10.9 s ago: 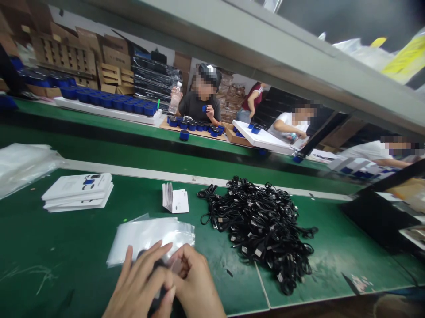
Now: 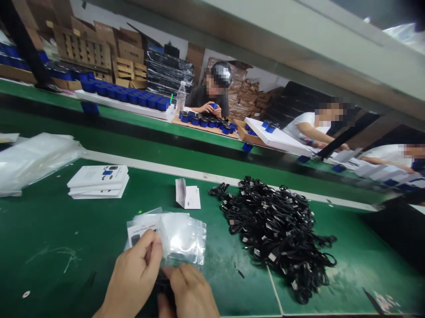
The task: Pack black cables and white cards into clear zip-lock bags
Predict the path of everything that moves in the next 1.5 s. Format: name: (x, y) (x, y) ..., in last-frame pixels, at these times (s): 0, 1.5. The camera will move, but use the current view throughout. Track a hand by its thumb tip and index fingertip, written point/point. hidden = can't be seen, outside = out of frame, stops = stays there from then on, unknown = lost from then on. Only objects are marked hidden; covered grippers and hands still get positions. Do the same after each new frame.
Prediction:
clear zip-lock bag with leaflet: (146, 237) (166, 239)
coiled black cable: (163, 284) (179, 256)
left hand: (159, 239)/(154, 256) (170, 265)/(175, 265)
right hand: (158, 290)/(159, 270) (187, 272)/(178, 265)

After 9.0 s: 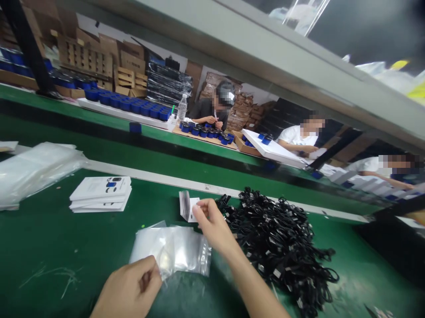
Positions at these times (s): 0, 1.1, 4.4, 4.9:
bundled black cable: hidden hidden (229, 227) (216, 228)
left hand: (154, 269)/(147, 291) (155, 261)/(148, 284) unknown
right hand: (191, 210)/(193, 212) (190, 200)/(191, 204) (224, 242)/(222, 226) (218, 250)/(215, 249)

